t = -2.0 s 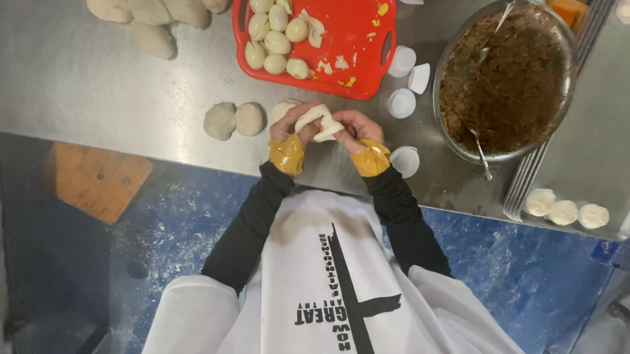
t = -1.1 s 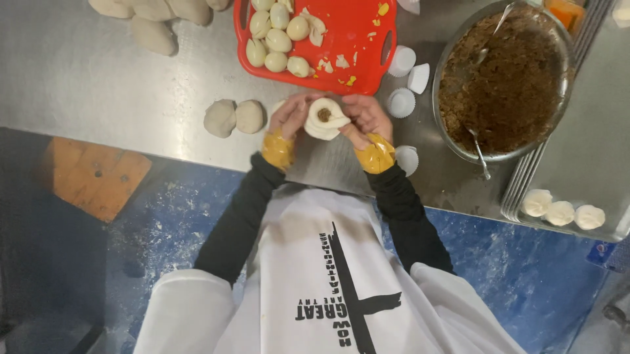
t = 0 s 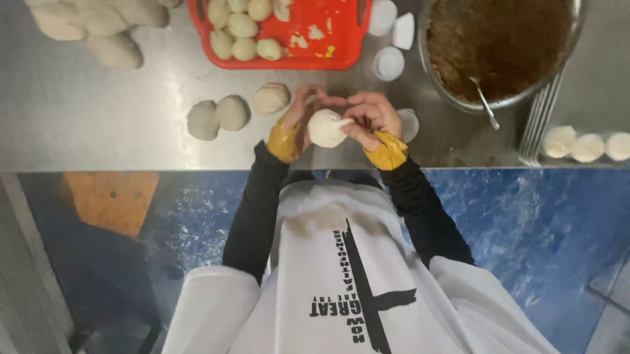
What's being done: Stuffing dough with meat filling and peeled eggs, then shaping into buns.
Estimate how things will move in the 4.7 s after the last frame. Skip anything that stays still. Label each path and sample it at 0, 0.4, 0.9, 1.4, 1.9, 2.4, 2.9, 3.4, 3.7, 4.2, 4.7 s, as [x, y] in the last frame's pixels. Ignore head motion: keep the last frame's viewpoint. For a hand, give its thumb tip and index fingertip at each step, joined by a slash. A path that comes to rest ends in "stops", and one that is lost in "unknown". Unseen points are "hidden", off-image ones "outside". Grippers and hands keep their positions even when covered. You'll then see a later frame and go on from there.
filled white dough bun: [327, 128] [374, 155] [434, 180] [415, 179] [413, 128] [411, 125] [458, 154] [554, 254] [509, 281] [597, 227] outside
white paper liner: [407, 125] [407, 125] [407, 125] [407, 125] [407, 125] [355, 105] [360, 124] [509, 150] stops
left hand: [301, 96]/[326, 98] [325, 122]/[359, 132] [382, 140]/[400, 148] [367, 165]/[362, 154] [324, 145]/[329, 134] [357, 98]/[358, 90] [337, 114]/[334, 103] [453, 223]/[461, 214] [446, 245]/[455, 234] [421, 225]/[419, 217] [348, 189]/[345, 182]
right hand: [339, 132]/[345, 116] [364, 156]/[369, 148] [405, 180]/[414, 158] [394, 168]/[388, 151] [379, 126]/[382, 114] [387, 121]/[386, 106] [431, 153]/[421, 139] [515, 262]/[509, 250] [504, 289]/[495, 280] [560, 235]/[559, 228] [569, 160]/[588, 147]

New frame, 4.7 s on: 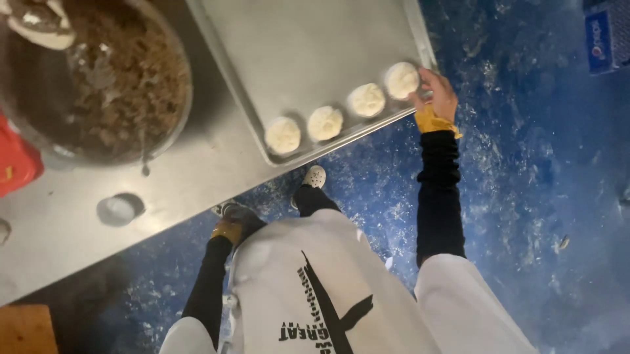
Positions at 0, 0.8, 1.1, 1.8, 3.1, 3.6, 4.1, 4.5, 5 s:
filled white dough bun: [402, 81] [336, 112] stops
plain dough piece: [46, 212] [46, 212] [46, 212] [39, 247] outside [7, 254] [37, 246] [70, 241] [104, 211]
white paper liner: [119, 209] [119, 209] [119, 209] [111, 222] [110, 203] stops
left hand: [245, 228]/[244, 221] [173, 264]/[171, 256] [28, 259]/[28, 257] [1, 258]/[17, 242] outside/[6, 247] outside/[8, 242] outside/[24, 243] [11, 257]/[59, 232] [43, 230]/[79, 206]
right hand: [409, 95]/[420, 68] [393, 74]/[417, 49] [171, 190]/[170, 180] [141, 198]/[133, 184] outside [11, 296]/outside [46, 299]/[3, 269] [23, 247]/[28, 233] [77, 215]/[72, 186]

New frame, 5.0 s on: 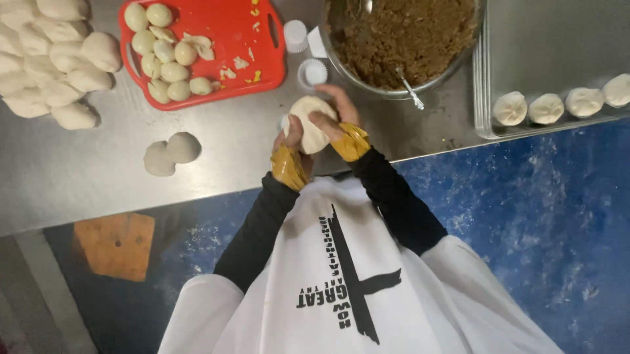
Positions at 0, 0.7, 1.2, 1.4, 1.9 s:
plain dough piece: [312, 123] [310, 112] [309, 120] [311, 119] [331, 106]
metal spoon: [409, 89] [409, 89] [410, 82] [412, 64] [392, 65]
left hand: [288, 117]/[307, 109] [299, 111]/[302, 96] [310, 125]/[304, 108] [314, 129]/[307, 109] [325, 112]/[326, 103]
right hand: [312, 115]/[317, 88] [328, 112]/[335, 106] [412, 98]/[413, 89] [429, 79]/[432, 69] [397, 76]/[393, 65]

